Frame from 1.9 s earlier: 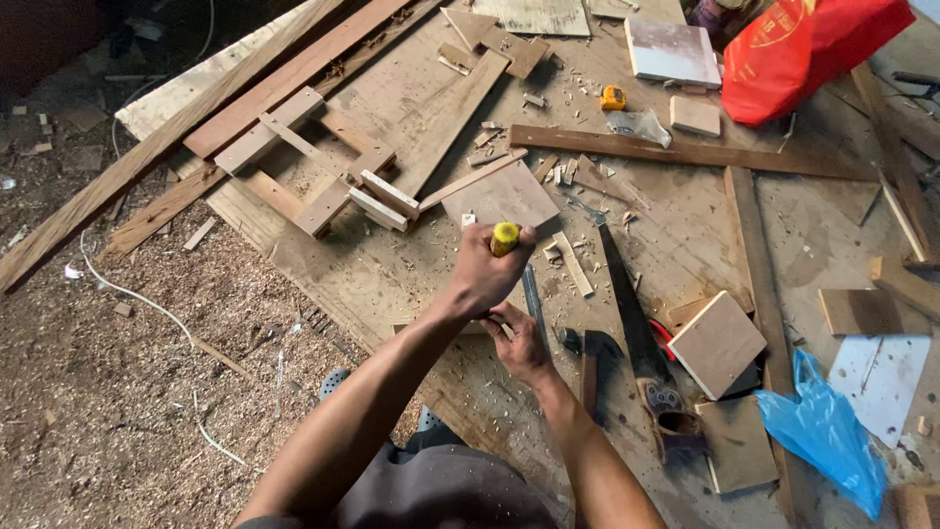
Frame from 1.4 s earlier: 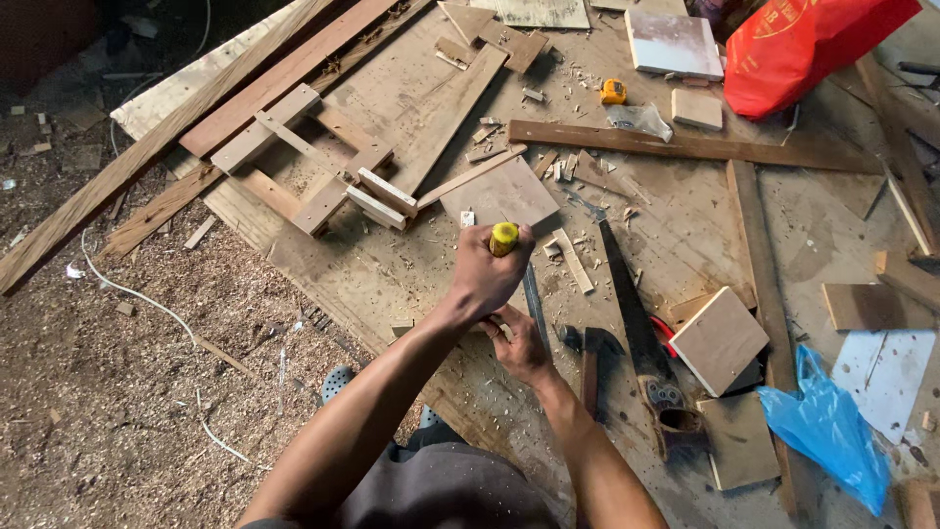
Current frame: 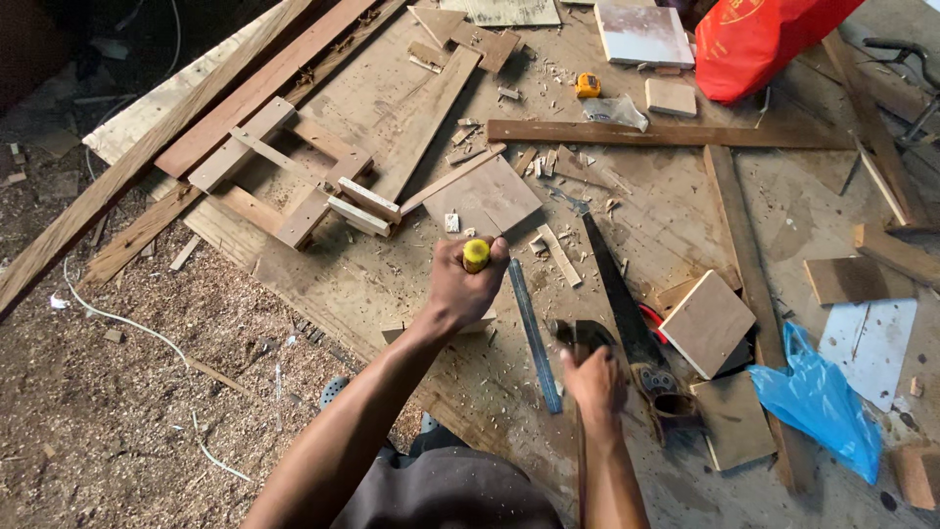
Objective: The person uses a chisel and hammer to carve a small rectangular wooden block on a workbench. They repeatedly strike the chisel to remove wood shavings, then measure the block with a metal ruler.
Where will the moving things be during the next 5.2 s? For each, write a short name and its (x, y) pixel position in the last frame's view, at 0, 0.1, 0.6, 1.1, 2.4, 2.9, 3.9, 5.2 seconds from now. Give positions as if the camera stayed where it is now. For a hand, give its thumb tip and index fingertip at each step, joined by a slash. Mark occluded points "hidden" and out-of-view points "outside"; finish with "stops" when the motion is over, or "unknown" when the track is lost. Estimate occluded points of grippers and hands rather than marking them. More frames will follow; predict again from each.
yellow-handled chisel: (474, 259) (475, 259) (486, 259) (477, 253) (491, 258) (491, 261) (493, 269) (496, 270)
claw hammer: (582, 400) (582, 400) (619, 328) (654, 308) (676, 301) (691, 310) (695, 315) (698, 312)
left hand: (504, 237)/(491, 278) (503, 240)/(496, 277) (521, 248)/(510, 282) (506, 234)/(503, 269) (517, 251)/(510, 278) (518, 258)/(516, 277) (519, 259)/(515, 286) (522, 254)/(510, 291)
right hand: (568, 357)/(601, 358) (569, 368)/(596, 361) (594, 316)/(615, 301) (611, 286)/(642, 253) (604, 260)/(628, 193) (607, 281)/(610, 219) (607, 277)/(632, 215) (634, 265)/(657, 212)

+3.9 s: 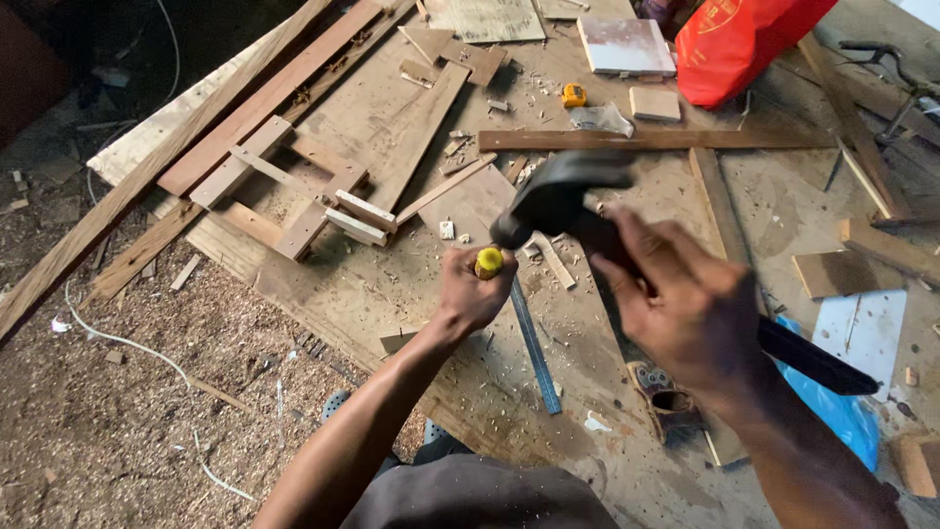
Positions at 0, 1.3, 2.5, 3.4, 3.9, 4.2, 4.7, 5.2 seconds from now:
yellow-handled chisel: (488, 264) (490, 265) (420, 261) (423, 291) (427, 285) (422, 282) (429, 295) (436, 295)
claw hammer: (668, 282) (676, 278) (575, 358) (573, 368) stops
small pale wooden block: (438, 338) (438, 338) (432, 311) (436, 346) (436, 350) (450, 340) stops
left hand: (512, 254)/(509, 281) (515, 249)/(504, 285) (434, 204)/(422, 238) (432, 244)/(406, 261) (430, 216)/(414, 237) (398, 225)/(388, 247) (413, 259)/(402, 273) (432, 266)/(416, 276)
right hand: (593, 262)/(613, 200) (617, 248)/(636, 197) (546, 341)/(565, 317) (464, 357)/(452, 343) (464, 361)/(450, 348) (470, 353)/(465, 348) (458, 354)/(460, 347) (456, 354)/(455, 348)

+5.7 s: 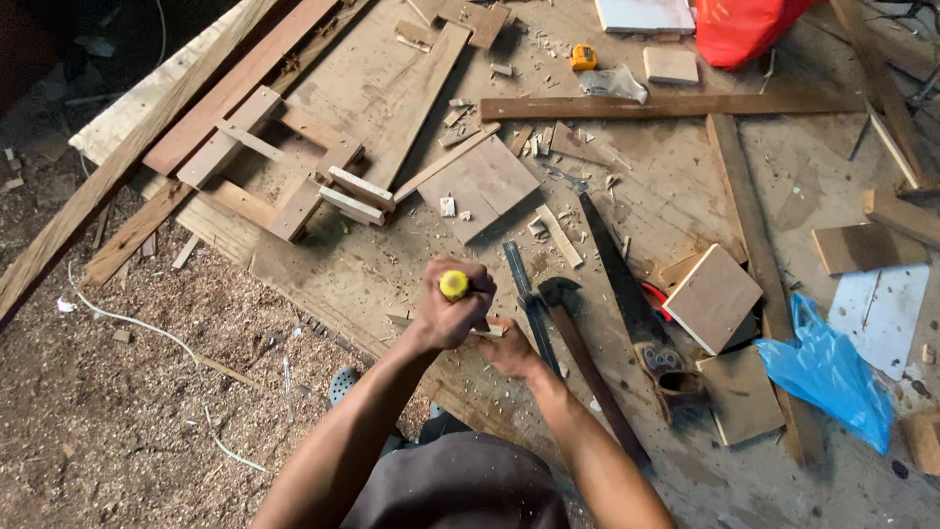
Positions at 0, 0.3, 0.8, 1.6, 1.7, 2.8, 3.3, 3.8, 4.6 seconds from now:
yellow-handled chisel: (454, 288) (451, 280) (465, 274) (485, 277) (485, 277) (489, 281) (495, 287) (493, 278) (493, 261)
claw hammer: (585, 360) (585, 360) (585, 360) (636, 302) (653, 289) (711, 337) (741, 330) (756, 301) (735, 320)
left hand: (478, 294)/(476, 305) (473, 288)/(472, 299) (490, 285)/(482, 292) (510, 288)/(502, 298) (510, 288)/(501, 300) (515, 293)/(510, 290) (520, 306)/(517, 307) (512, 297)/(506, 281) (516, 261)/(509, 265)
right hand: (464, 337)/(463, 329) (464, 337)/(461, 333) (496, 343)/(489, 311) (596, 278)/(620, 260) (616, 273)/(632, 256) (614, 328)/(638, 277) (638, 324)/(668, 274) (679, 289)/(704, 239) (657, 279)/(684, 272)

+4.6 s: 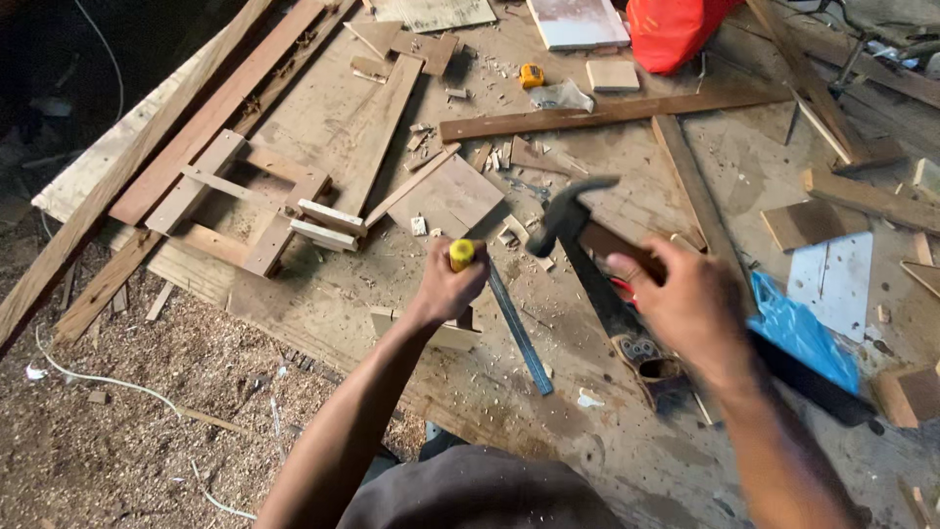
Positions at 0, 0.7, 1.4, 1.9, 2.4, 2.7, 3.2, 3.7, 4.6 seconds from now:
yellow-handled chisel: (463, 270) (400, 248) (400, 257) (398, 274) (437, 330) (538, 346) (492, 355) (459, 365) (456, 365)
claw hammer: (690, 297) (601, 371) (593, 378) stops
small pale wooden block: (432, 332) (420, 334) (418, 329) (422, 324) (417, 307) (417, 307) (407, 329) (394, 329) (391, 326)
left hand: (484, 267)/(478, 272) (386, 191)/(388, 206) (387, 211)/(389, 227) (387, 235)/(389, 234) (459, 296)/(453, 296) (478, 409)/(492, 331) (409, 347)/(389, 299) (396, 332)/(384, 291) (396, 325)/(384, 286)
right hand: (613, 266)/(637, 258) (519, 323)/(531, 299) (441, 311)/(455, 289) (447, 323)/(453, 317) (507, 302)/(472, 322) (533, 321)/(524, 329) (495, 376)/(501, 352) (464, 395)/(461, 360) (464, 395)/(466, 364)

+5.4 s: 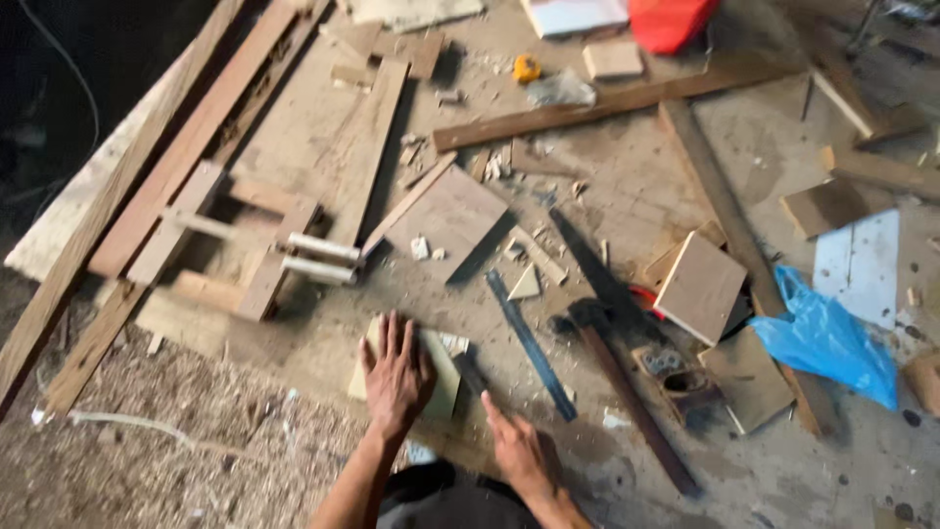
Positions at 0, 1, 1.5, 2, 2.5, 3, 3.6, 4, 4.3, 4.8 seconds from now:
yellow-handled chisel: (485, 394) (488, 391) (472, 357) (473, 371) (474, 377) (475, 375) (476, 391) (474, 391) (474, 393) (469, 372)
small pale wooden block: (419, 364) (421, 360) (421, 343) (422, 356) (420, 360) (414, 373) (399, 338) stops
left hand: (423, 345)/(406, 311) (420, 337)/(404, 308) (419, 337)/(401, 307) (423, 340)/(408, 308) (424, 341)/(411, 308) (414, 348)/(420, 304) (407, 319)/(385, 287) (414, 320)/(399, 284) (412, 320)/(395, 282) (416, 329)/(401, 289)
right hand: (487, 411)/(482, 383) (486, 409)/(479, 379) (481, 396)/(474, 368) (477, 400)/(473, 374) (486, 406)/(480, 377) (479, 387)/(476, 361) (485, 420)/(478, 389) (480, 422)/(474, 389) (479, 418)/(474, 387) (479, 413)/(473, 385)

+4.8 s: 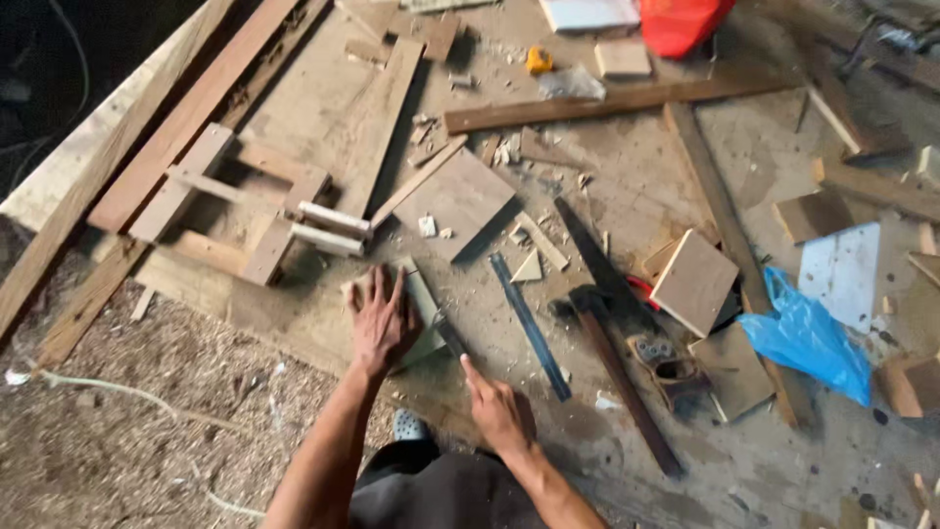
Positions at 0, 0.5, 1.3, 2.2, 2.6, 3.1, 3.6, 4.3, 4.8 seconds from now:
yellow-handled chisel: (463, 357) (473, 377) (469, 362) (467, 366) (472, 353) (479, 367) (474, 368) (480, 392) (479, 384)
small pale wooden block: (399, 314) (400, 324) (390, 325) (399, 328) (412, 325) (419, 341) stops
left hand: (409, 316)/(396, 276) (405, 313)/(400, 270) (406, 318)/(404, 275) (410, 307)/(387, 277) (425, 307)/(402, 274) (432, 318)/(416, 296) (422, 327)/(418, 301) (422, 320)/(409, 294) (410, 331)/(412, 295)
right hand: (472, 397)/(466, 370) (479, 394)/(471, 365) (486, 385)/(469, 362) (468, 395)/(467, 366) (471, 379)/(471, 350) (481, 403)/(480, 373) (482, 396)/(475, 365) stops

